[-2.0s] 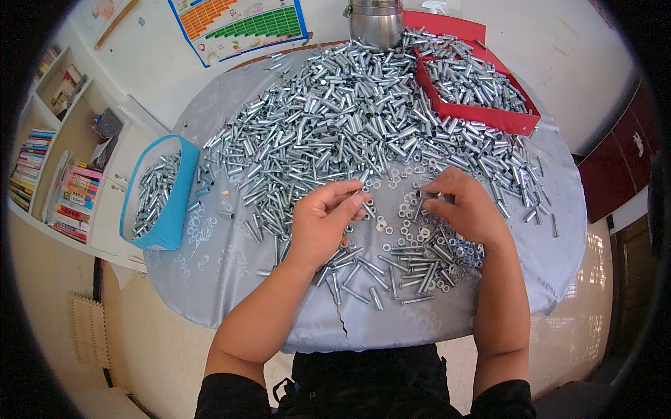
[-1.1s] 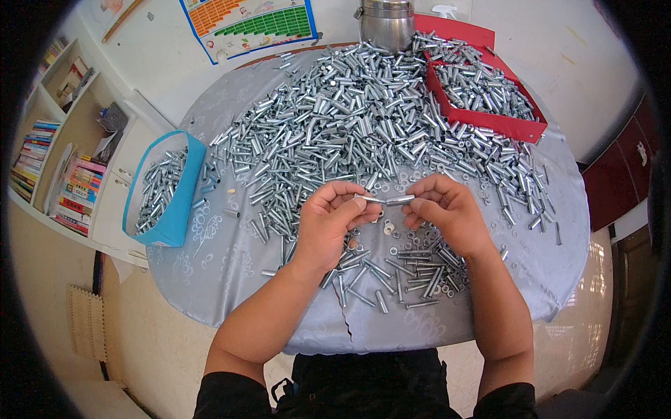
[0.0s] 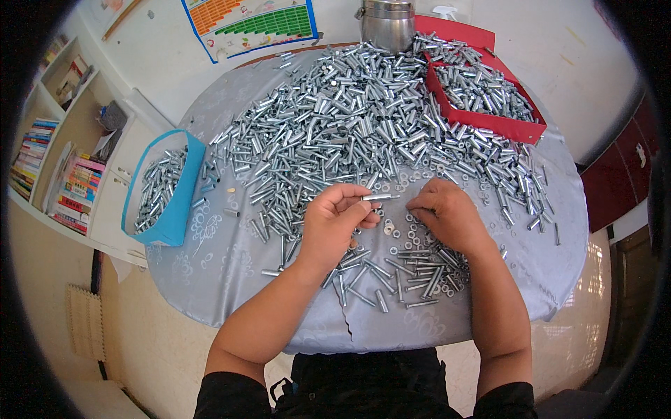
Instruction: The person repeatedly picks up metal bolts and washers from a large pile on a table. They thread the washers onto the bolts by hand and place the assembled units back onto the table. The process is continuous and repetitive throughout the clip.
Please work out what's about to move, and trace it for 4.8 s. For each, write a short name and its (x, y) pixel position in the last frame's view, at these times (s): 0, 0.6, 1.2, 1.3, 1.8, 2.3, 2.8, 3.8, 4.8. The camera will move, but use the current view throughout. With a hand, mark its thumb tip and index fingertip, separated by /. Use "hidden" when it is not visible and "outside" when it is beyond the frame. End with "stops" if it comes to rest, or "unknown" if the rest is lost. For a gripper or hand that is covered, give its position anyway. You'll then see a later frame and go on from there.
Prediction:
silver metal bolt: (377, 197) (365, 187) (371, 192) (372, 193) (378, 196) stops
silver metal sleeve: (377, 197) (365, 187) (372, 192) (373, 192) (378, 196) (385, 198) stops
left hand: (365, 204)/(368, 193) (351, 195)/(357, 185) (358, 199)/(363, 189) (358, 199)/(363, 189) (364, 203)/(367, 193) stops
right hand: (420, 212)/(415, 209) (396, 231)/(394, 223) (411, 210)/(411, 205) (412, 208)/(412, 204) (415, 197)/(413, 195) (410, 203)/(408, 194) (426, 182)/(423, 181) (429, 204)/(431, 198) (427, 207)/(428, 201)

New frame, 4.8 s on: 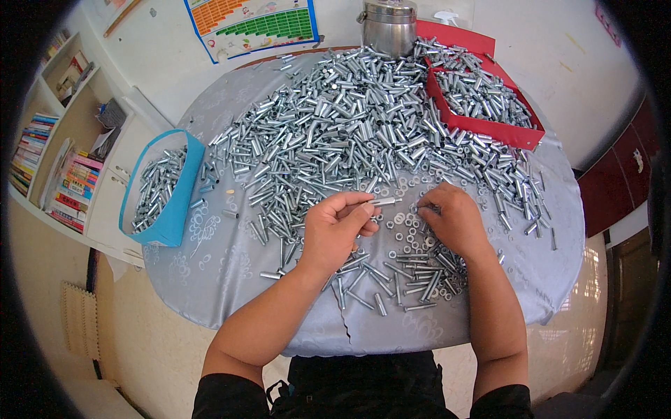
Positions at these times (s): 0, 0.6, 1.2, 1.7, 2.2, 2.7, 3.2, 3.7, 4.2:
right hand: (425, 211)/(427, 206) (425, 216)/(426, 210) (410, 206)/(408, 197) (409, 210)/(407, 196) (413, 206)/(410, 191) (425, 211)/(423, 203) (413, 207)/(417, 200) (407, 211)/(406, 196) (407, 215)/(409, 217)

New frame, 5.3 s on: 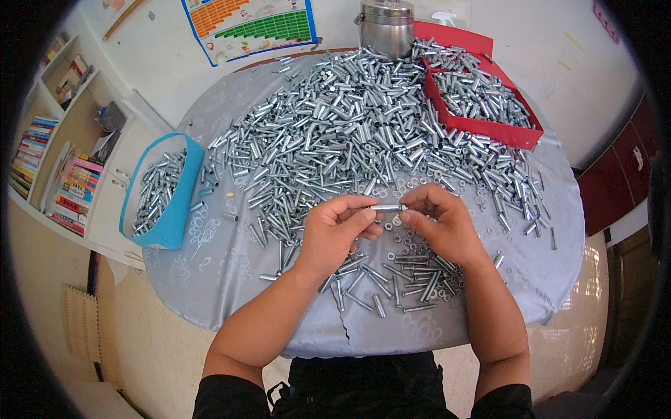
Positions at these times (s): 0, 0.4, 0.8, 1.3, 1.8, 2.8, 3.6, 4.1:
silver metal bolt: (385, 207) (383, 208) (381, 206) (383, 212) (474, 116) hidden hidden hidden
silver metal sleeve: (385, 207) (383, 208) (381, 206) (383, 212) (474, 116) hidden hidden hidden
silver metal bolt: hidden hidden hidden hidden hidden (341, 230) (371, 213) (375, 214)
silver metal sleeve: hidden hidden hidden hidden hidden hidden (408, 208) (390, 218)
left hand: (370, 213)/(375, 202) (368, 213)/(374, 202) (367, 212)/(371, 203) (370, 221)/(374, 208) (351, 201)/(352, 188) (351, 238)/(334, 232) (362, 215)/(361, 209) (372, 217)/(375, 213)
right hand: (403, 209)/(405, 210) (403, 219)/(403, 212) (401, 211)/(399, 207) (405, 207)/(401, 208) (482, 154)/(462, 147) (458, 167)/(447, 173) (418, 219)/(417, 207) (406, 227)/(402, 213)

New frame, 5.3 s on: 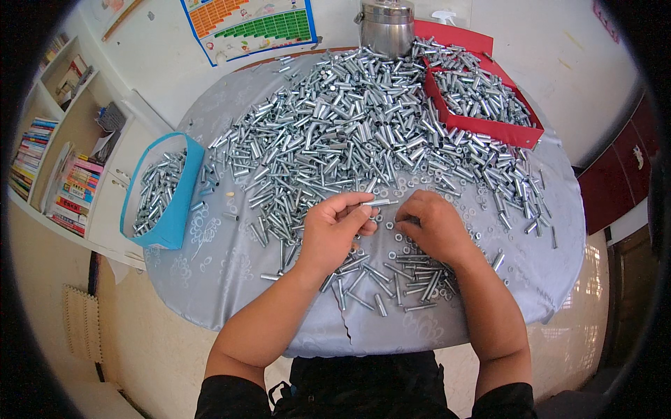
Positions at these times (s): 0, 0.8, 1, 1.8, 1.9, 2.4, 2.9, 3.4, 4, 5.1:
silver metal bolt: (376, 203) (379, 205) (380, 206) (379, 201) (377, 199) (378, 201) (383, 204) (388, 212) (372, 196) (385, 208)
silver metal sleeve: (376, 203) (378, 205) (380, 206) (380, 201) (378, 199) (378, 201) (383, 204) (390, 212) (372, 196) (385, 208)
small metal washer: hidden (403, 203) (399, 205) (395, 198) (391, 196) (393, 197) (397, 202) (403, 212) (387, 193) hidden
left hand: (366, 209)/(370, 198) (367, 211)/(372, 200) (369, 212)/(374, 202) (368, 209)/(374, 197) (366, 207)/(372, 196) (366, 207)/(371, 196) (370, 210)/(376, 199) (374, 215)/(382, 204) (360, 202)/(366, 191) (371, 214)/(377, 202)
right hand: (403, 228)/(402, 219) (410, 202)/(404, 200) (407, 205)/(400, 202) (421, 194)/(419, 191) (425, 192)/(424, 190) (416, 211)/(415, 206) (407, 209)/(409, 202) (406, 220)/(404, 207) (394, 230)/(396, 219) (405, 208)/(403, 208)

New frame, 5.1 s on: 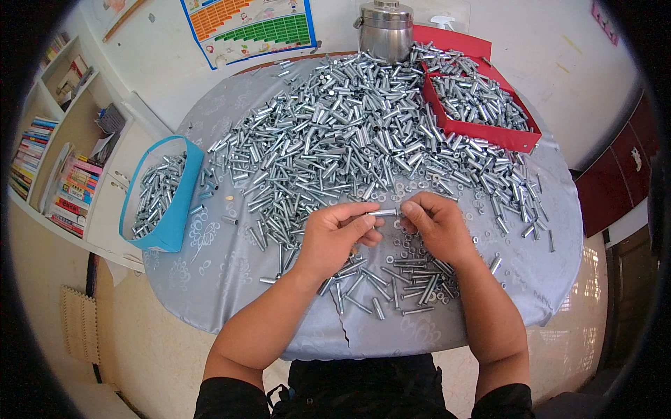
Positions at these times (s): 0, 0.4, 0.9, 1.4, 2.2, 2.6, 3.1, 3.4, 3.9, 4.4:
right hand: (403, 213)/(401, 213) (404, 210)/(403, 213) (402, 215)/(402, 211) (402, 218)/(404, 217) (401, 220)/(401, 219) (400, 211)/(398, 211) (399, 215)/(399, 211) (403, 216)/(401, 215) (397, 221)/(399, 218) (453, 170)/(431, 170)

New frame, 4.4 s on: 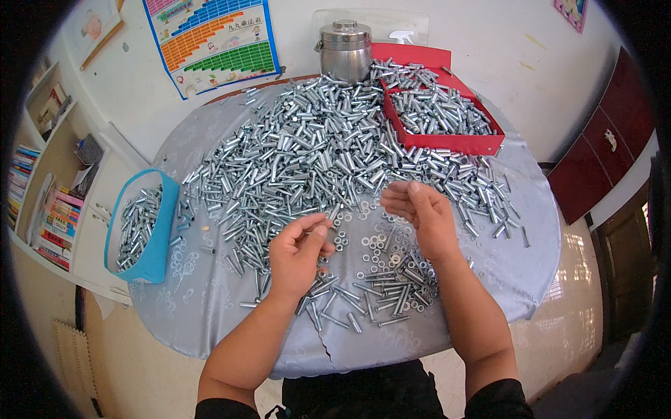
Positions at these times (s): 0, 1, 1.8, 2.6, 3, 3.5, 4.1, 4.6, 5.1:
silver metal bolt: hidden hidden hidden (328, 225) (336, 222) (342, 226) (343, 229) stops
silver metal sleeve: hidden hidden hidden (367, 193) (386, 200) (369, 212) (352, 226) (346, 230) (347, 232)
left hand: (322, 230)/(325, 218) (323, 255)/(316, 241) (324, 256)/(316, 250) (315, 225)/(317, 220) (318, 230)/(321, 224) (324, 233)/(328, 227) (330, 234)/(336, 226) stops
right hand: (413, 184)/(392, 186) (399, 196)/(394, 204) (408, 189)/(402, 195) (375, 216)/(372, 195) (384, 205)/(377, 201) (378, 208)/(373, 202) (368, 227)/(365, 216) (370, 228)/(372, 221) (370, 244)/(374, 237)

